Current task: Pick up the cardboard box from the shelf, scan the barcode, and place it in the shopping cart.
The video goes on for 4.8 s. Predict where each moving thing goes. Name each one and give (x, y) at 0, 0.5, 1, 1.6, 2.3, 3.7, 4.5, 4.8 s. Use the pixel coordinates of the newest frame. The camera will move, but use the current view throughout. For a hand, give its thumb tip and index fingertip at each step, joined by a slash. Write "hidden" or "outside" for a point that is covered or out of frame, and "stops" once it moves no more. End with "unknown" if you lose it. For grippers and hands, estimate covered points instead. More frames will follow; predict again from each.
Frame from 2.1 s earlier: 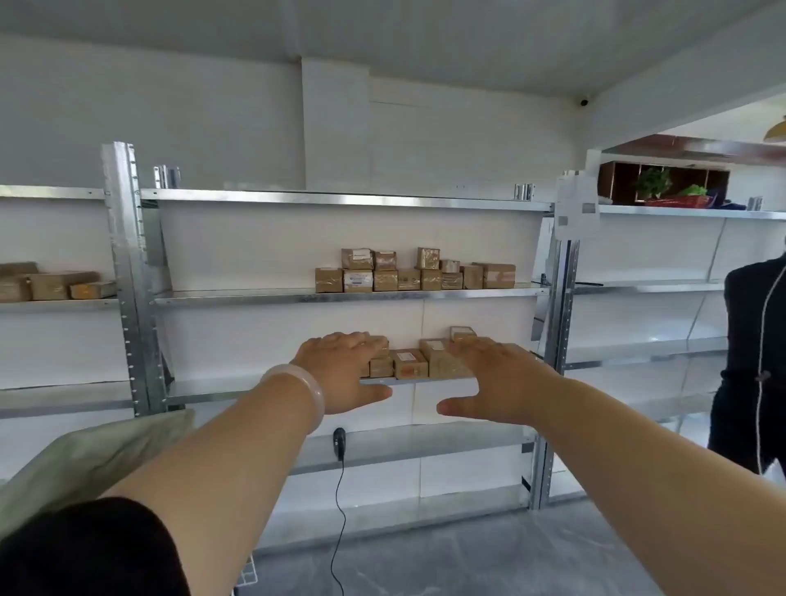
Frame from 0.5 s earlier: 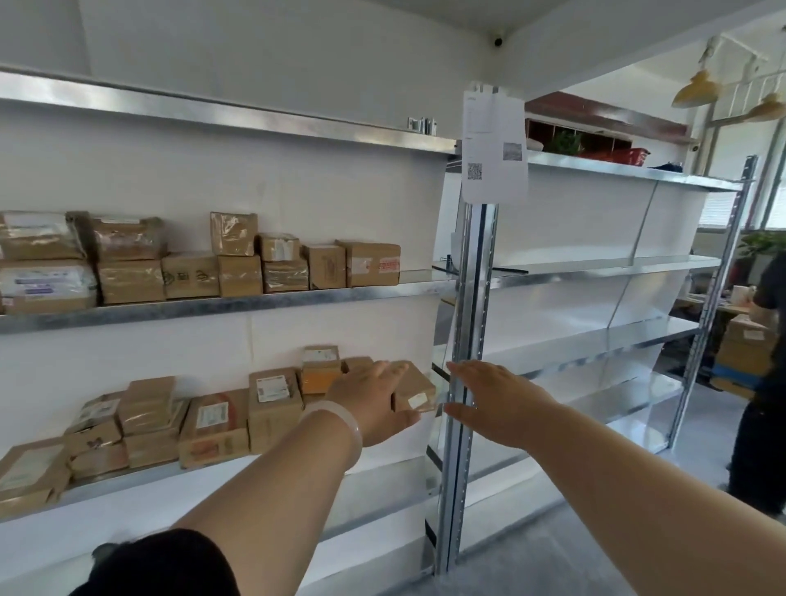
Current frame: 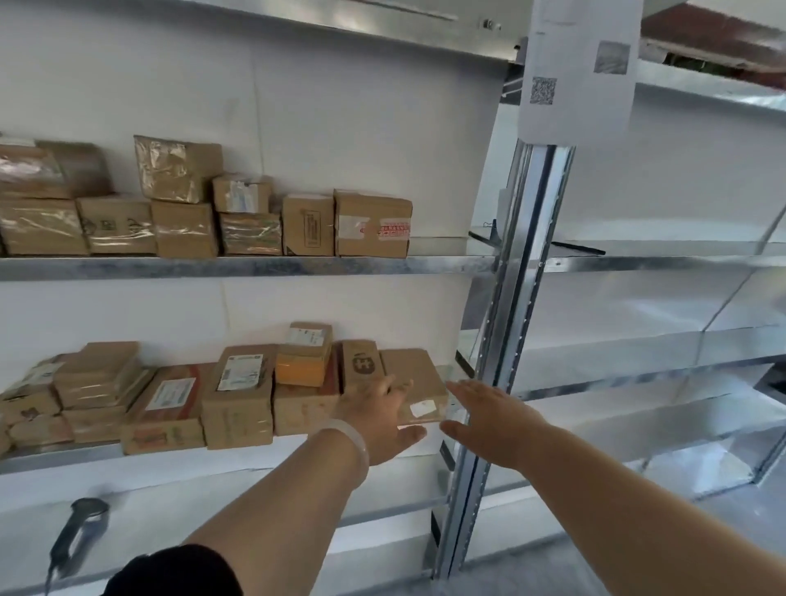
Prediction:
wide cardboard box with shipping label and small sticker: (414, 383) (414, 383) (414, 383) (416, 367) (433, 344) (367, 419) (96, 590) outside
left hand: (423, 423)/(411, 376) (435, 379)/(421, 351) (424, 386)/(405, 367) (431, 371)/(408, 360) (450, 343)/(418, 331) (380, 427)/(308, 399) outside outside
right hand: (438, 416)/(441, 374) (433, 380)/(439, 361) (428, 378)/(425, 367) (430, 369)/(433, 358) (456, 328)/(458, 325) (389, 416)/(392, 381) (124, 591)/(142, 512) outside/(37, 563)

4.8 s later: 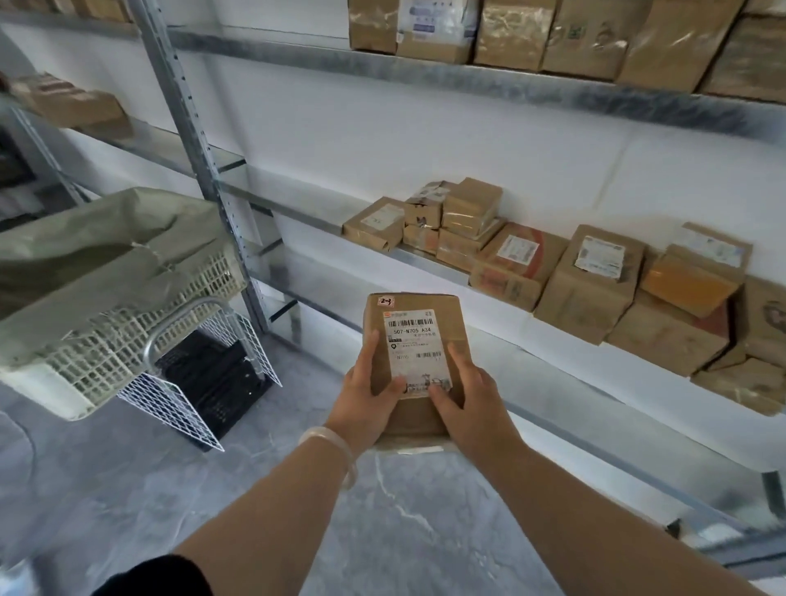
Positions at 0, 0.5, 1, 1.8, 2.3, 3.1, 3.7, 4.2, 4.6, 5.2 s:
wide cardboard box with shipping label and small sticker: (416, 369) (371, 331) (360, 323) (358, 326) (327, 307) (225, 228) (218, 231) (223, 235) (205, 241) (70, 246)
black corded barcode scanner: (402, 313) (402, 313) (402, 313) (396, 311) (359, 284) (224, 169) (201, 155) (216, 149) (195, 152) (22, 166)
left hand: (399, 376)/(379, 328) (363, 326)/(343, 295) (351, 314)/(338, 293) (346, 320)/(334, 302) (313, 297)/(299, 271) (211, 223)/(162, 182) (200, 225)/(151, 191) (206, 229)/(158, 196) (188, 230)/(134, 200) (22, 230)/outside
right hand: (432, 379)/(450, 337) (377, 321)/(390, 298) (361, 313)/(373, 297) (391, 310)/(404, 296) (354, 293)/(357, 270) (213, 177)/(217, 146) (189, 162)/(195, 131) (205, 154)/(208, 127) (183, 162)/(184, 130) (15, 182)/(14, 152)

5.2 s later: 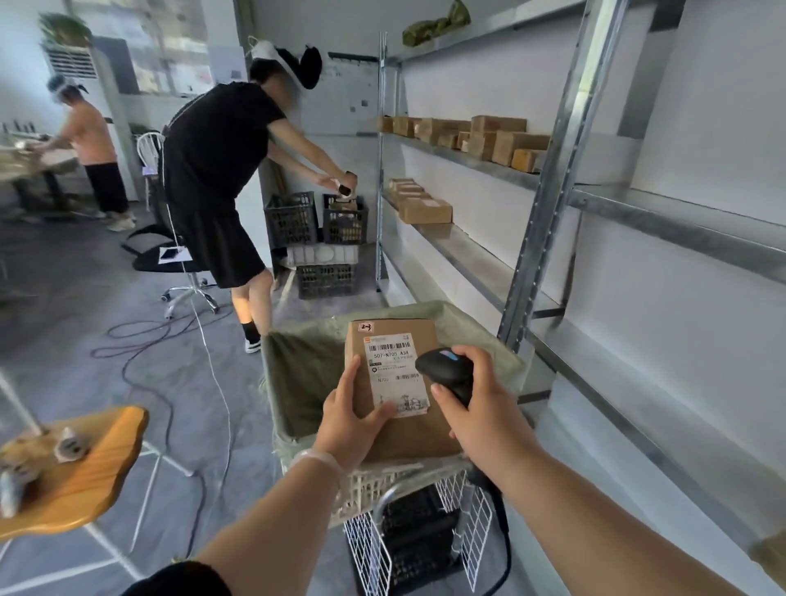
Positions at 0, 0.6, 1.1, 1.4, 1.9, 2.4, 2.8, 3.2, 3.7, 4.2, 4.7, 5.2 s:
wide cardboard box with shipping label and small sticker: (398, 388) (336, 385) (343, 425) (318, 422) (318, 422) hidden hidden hidden hidden hidden hidden hidden
black corded barcode scanner: (451, 376) (353, 334) (361, 352) (402, 338) (671, 415) hidden hidden hidden hidden hidden hidden hidden
left hand: (391, 402)/(357, 355) (324, 364)/(299, 342) (330, 378)/(308, 356) (387, 354)/(376, 328) (622, 417)/(624, 367) unknown
right hand: (431, 385)/(447, 350) (348, 343)/(354, 320) (355, 362)/(364, 340) (393, 349)/(404, 325) (644, 424)/(685, 399) unknown

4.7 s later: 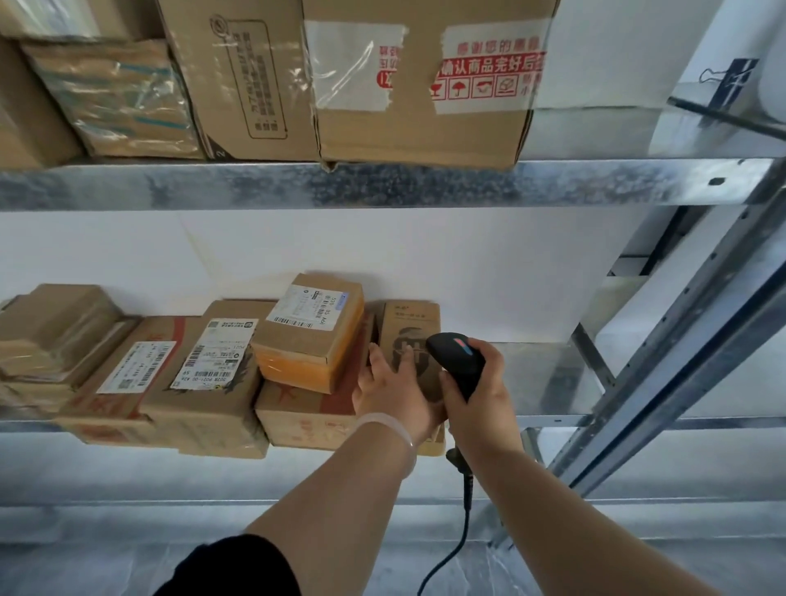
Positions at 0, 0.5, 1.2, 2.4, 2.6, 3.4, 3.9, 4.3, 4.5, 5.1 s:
narrow cardboard box with dark oval logo: (413, 353) (437, 352) (438, 408) outside outside hidden hidden hidden hidden hidden
black corded barcode scanner: (457, 364) (507, 359) (491, 411) outside outside hidden hidden hidden hidden hidden
left hand: (444, 390)/(407, 340) (444, 381)/(419, 331) (441, 422)/(421, 380) outside outside outside unknown
right hand: (444, 375)/(466, 342) (492, 363)/(520, 337) (473, 445)/(507, 395) outside outside unknown

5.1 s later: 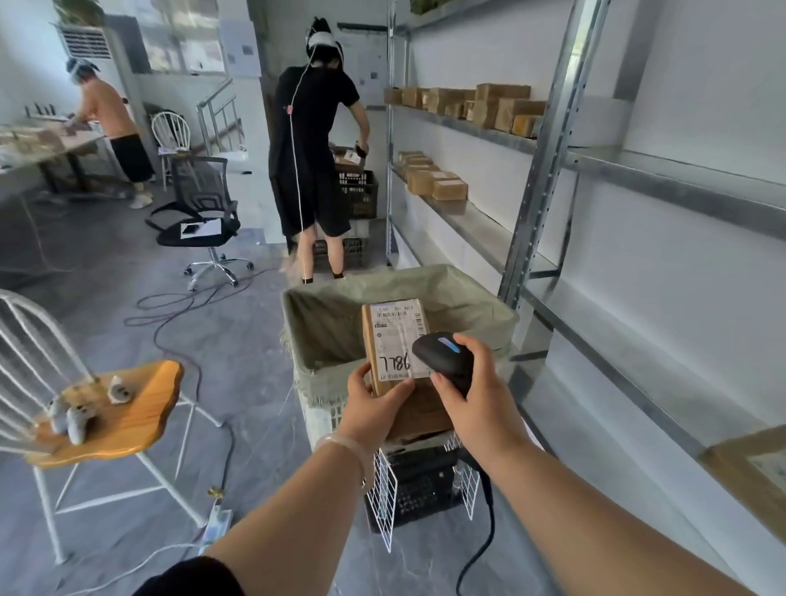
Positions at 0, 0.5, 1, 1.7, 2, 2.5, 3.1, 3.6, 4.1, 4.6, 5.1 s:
narrow cardboard box with dark oval logo: (404, 367) (402, 312) (393, 284) (338, 314) (339, 305) hidden hidden hidden hidden hidden hidden
black corded barcode scanner: (447, 361) (431, 311) (414, 288) (376, 288) (439, 277) (697, 382) hidden hidden hidden hidden hidden
left hand: (409, 380)/(374, 363) (407, 332)/(380, 320) (396, 311)/(376, 292) (352, 311)/(335, 303) (425, 293)/(419, 272) (658, 384)/(667, 338) outside unknown
right hand: (434, 376)/(453, 339) (421, 322)/(436, 296) (409, 296)/(418, 274) (370, 295)/(378, 279) (429, 287)/(441, 268) (669, 390)/(718, 368) unknown

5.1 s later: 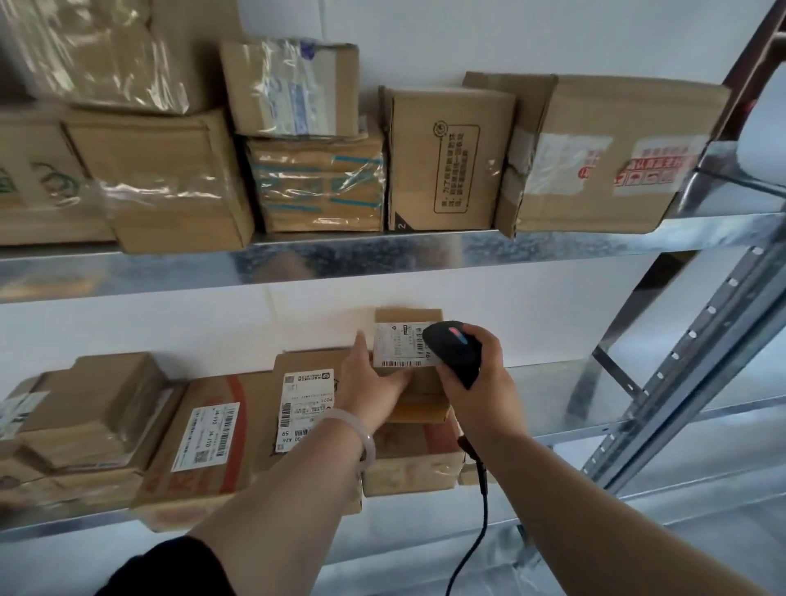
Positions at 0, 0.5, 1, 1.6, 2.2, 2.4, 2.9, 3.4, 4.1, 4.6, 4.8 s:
small cardboard box with orange-taped end: (410, 361) (422, 346) (410, 353) (404, 352) (400, 364) (392, 368) (337, 363) (312, 383) (299, 397) (282, 407) (255, 419)
black corded barcode scanner: (456, 351) (472, 345) (473, 344) (474, 340) (459, 325) (449, 329) (399, 359) (384, 420) (369, 457) (346, 474) (317, 492)
left hand: (411, 364)/(366, 330) (406, 347)/(372, 319) (403, 368)/(364, 321) (383, 357)/(357, 340) (384, 369)/(363, 335) (373, 375)/(353, 339) (326, 378)/(312, 363) (301, 402)/(277, 384) (285, 415)/(261, 404) (266, 426)/(244, 410) (236, 444)/(213, 428)
right hand: (440, 368)/(464, 328) (462, 375)/(481, 322) (462, 368)/(484, 320) (462, 359)/(484, 315) (449, 348)/(468, 301) (441, 352)/(457, 305) (387, 383)/(402, 336) (369, 449)/(382, 390) (353, 489)/(362, 430) (335, 508)/(338, 446) (304, 527)/(310, 461)

